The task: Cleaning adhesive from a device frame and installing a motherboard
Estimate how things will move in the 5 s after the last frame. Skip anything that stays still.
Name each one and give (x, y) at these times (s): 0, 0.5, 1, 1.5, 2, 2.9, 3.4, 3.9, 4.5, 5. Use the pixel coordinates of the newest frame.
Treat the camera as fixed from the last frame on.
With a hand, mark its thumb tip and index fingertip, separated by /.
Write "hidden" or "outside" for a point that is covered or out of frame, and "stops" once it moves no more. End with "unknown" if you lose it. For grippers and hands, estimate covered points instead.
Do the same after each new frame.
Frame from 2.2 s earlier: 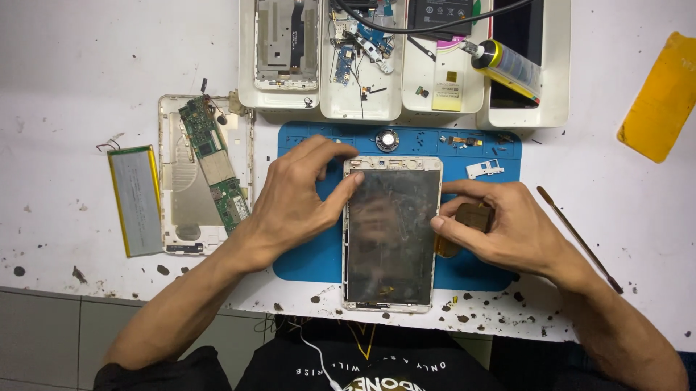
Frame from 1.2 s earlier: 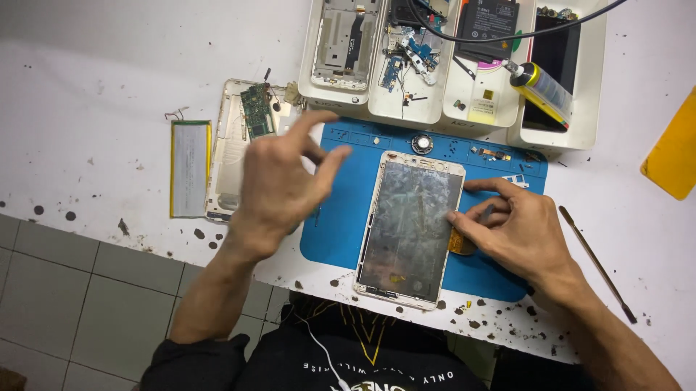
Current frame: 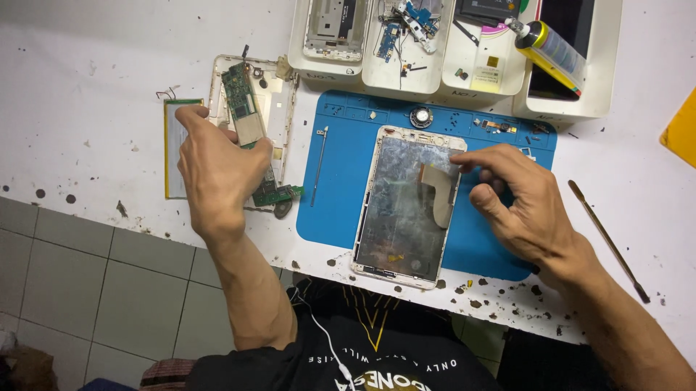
green motherboard with wired speaker: (250, 130) (247, 133) (243, 145) (391, 199) (403, 208) (385, 206) (383, 209) (377, 208) (378, 207) (379, 199)
left hand: (258, 143)/(208, 115) (254, 145)/(205, 120) (262, 164)/(210, 129) (401, 226)/(385, 183) (411, 230)/(404, 192) (396, 226)/(384, 190) (387, 222)/(376, 192) (380, 133)/(389, 117) (379, 123)/(390, 103) (379, 121)/(388, 104)
right hand: (474, 190)/(455, 162) (498, 184)/(447, 171) (458, 199)/(474, 212) (432, 209)/(434, 199) (436, 204)/(434, 165) (431, 188)/(430, 146) (438, 183)/(436, 172) (413, 210)/(413, 189) (375, 285)/(387, 247) (372, 275)/(377, 258)

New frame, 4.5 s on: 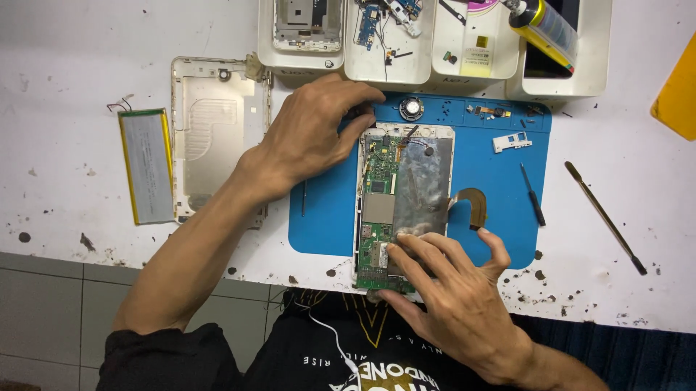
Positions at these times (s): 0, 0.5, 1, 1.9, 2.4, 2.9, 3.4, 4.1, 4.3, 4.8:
green motherboard with wired speaker: (378, 210) (379, 202) (379, 203) (378, 198) stops
left hand: (371, 118)/(381, 96) (370, 116)/(380, 97) (371, 116)/(378, 98) (368, 119)/(381, 91) (368, 131)/(385, 105) (366, 130)/(382, 111) (377, 300)/(400, 244) (390, 265)/(385, 254) (393, 265)/(387, 251) (389, 270)/(385, 246)
right hand: (384, 291)/(394, 252) (379, 282)/(384, 265) (390, 286)/(387, 277) (397, 280)/(393, 274) (395, 276)/(395, 273) (401, 281)/(409, 260) (398, 293)/(396, 288) (441, 268)/(440, 269) (425, 270)/(428, 268) (428, 273)/(432, 255)

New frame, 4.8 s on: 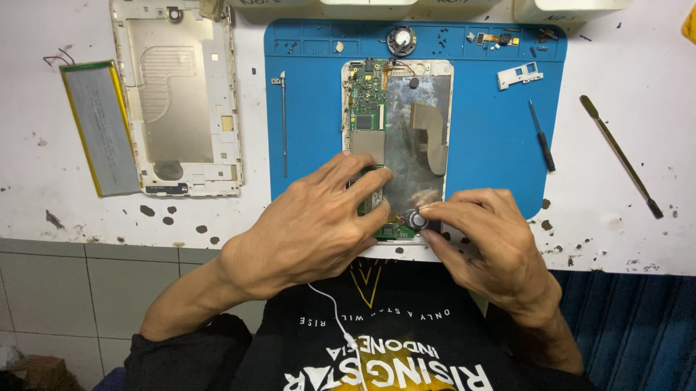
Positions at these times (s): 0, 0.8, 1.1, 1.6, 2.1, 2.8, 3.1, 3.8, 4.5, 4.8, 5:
left hand: (380, 230)/(374, 205) (377, 229)/(373, 207) (379, 229)/(374, 206) (351, 234)/(363, 197) (339, 224)/(347, 214) (356, 125)/(358, 117) (356, 130)/(360, 116) (358, 125)/(366, 107) (356, 122)/(368, 108) (367, 117)/(370, 88) (371, 115)/(364, 51)
right hand: (423, 232)/(427, 212) (417, 229)/(408, 212) (416, 232)/(404, 210) (414, 245)/(413, 207) (376, 236)/(372, 218) (456, 76)/(449, 58) (420, 96)/(425, 76) (427, 72)/(422, 67) (428, 70)/(424, 57) (427, 70)/(420, 54) (429, 72)/(422, 60)

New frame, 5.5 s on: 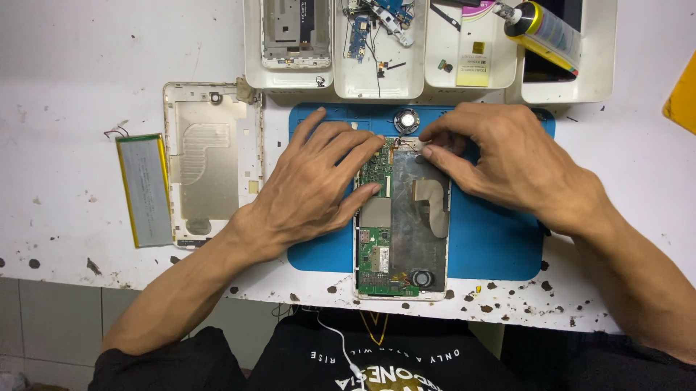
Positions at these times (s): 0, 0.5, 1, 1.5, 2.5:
right hand: (426, 151)/(423, 137) (407, 143)/(410, 140) (416, 141)/(414, 133) (413, 136)/(407, 123) (399, 134)/(402, 137)

